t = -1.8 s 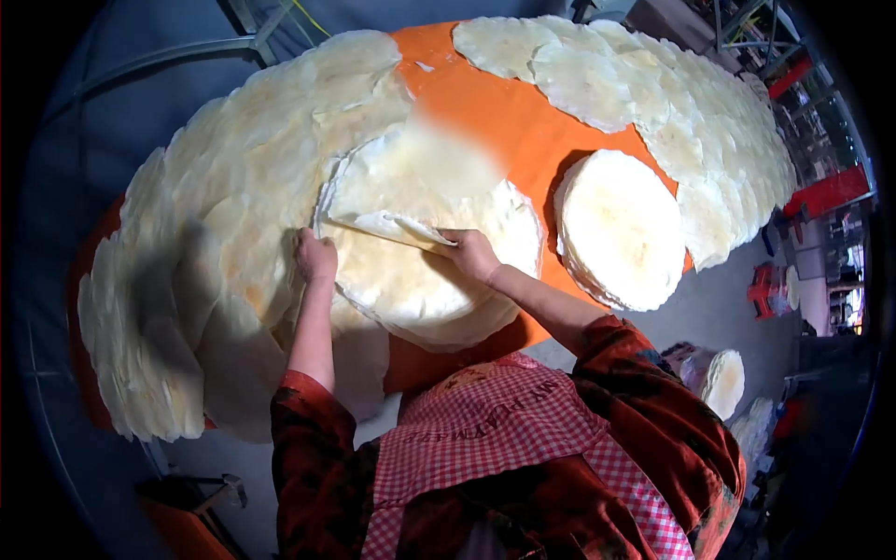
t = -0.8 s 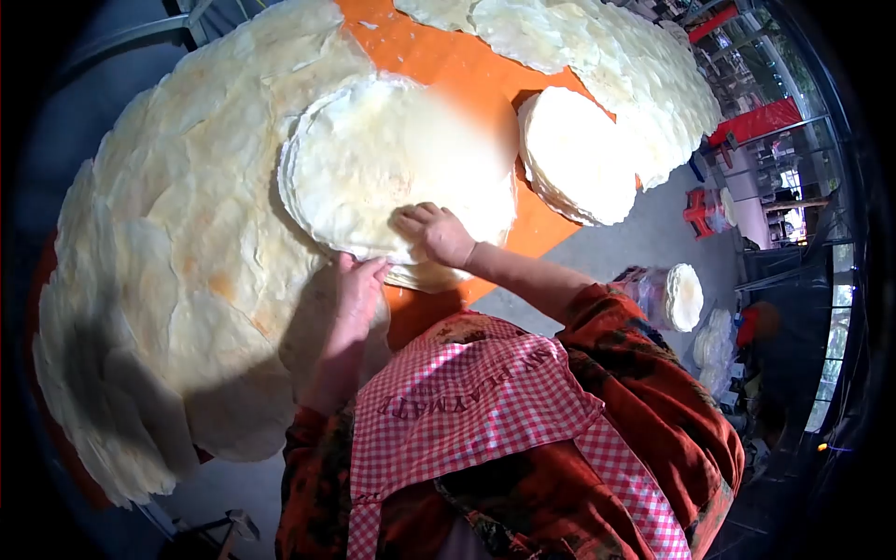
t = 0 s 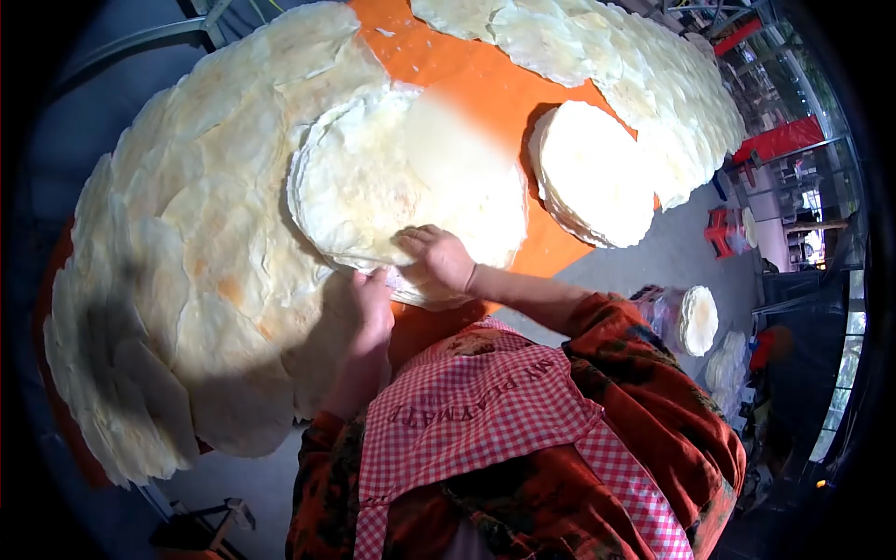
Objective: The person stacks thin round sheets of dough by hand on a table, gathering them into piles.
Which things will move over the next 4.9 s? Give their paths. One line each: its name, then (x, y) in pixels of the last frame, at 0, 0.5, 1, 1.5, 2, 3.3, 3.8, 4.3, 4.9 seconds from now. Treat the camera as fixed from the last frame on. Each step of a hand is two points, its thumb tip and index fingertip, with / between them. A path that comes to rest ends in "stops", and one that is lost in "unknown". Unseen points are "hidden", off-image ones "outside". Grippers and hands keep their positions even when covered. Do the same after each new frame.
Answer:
bunch of thin round dough sheets: (405, 182) outside (392, 177) (377, 111) (393, 161) (406, 173) (342, 5) (394, 174) (387, 151)
left hand: (384, 265)/(376, 254) (381, 259)/(380, 253) (378, 264)/(373, 260) (308, 248)/(297, 245) (329, 251)/(316, 246) (367, 247)/(343, 234) (348, 248)/(341, 239) (358, 252)/(345, 241) (369, 259)/(352, 250)
right hand: (408, 268)/(397, 237) outside (426, 249)/(422, 234) (451, 98)/(439, 93) (424, 213)/(414, 205) (386, 253)/(386, 220) (410, 17)/(412, 5) (408, 238)/(392, 220) (412, 189)/(410, 180)

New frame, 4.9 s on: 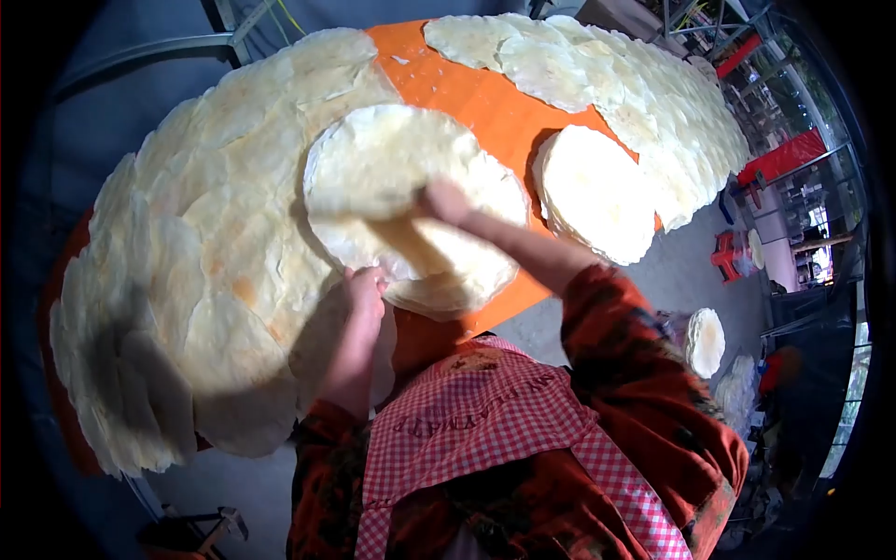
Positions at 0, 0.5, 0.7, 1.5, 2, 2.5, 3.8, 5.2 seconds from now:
bunch of thin round dough sheets: (399, 168) (408, 189) (411, 193) (433, 229) (439, 228) (421, 174) (433, 227) (599, 197)
left hand: (378, 269)/(363, 260) (371, 264)/(366, 259) (370, 264)/(368, 255) (352, 268)/(338, 261) (367, 263)/(362, 269) (310, 271)/(316, 263) (339, 242)/(343, 239) (561, 195)/(545, 186)
right hand: (421, 204)/(420, 196) (407, 260)/(398, 245) (407, 273)/(398, 244) (477, 293)/(464, 277) (480, 290)/(469, 269) (482, 179)/(483, 178) (497, 211)/(501, 192) (656, 208)/(657, 212)

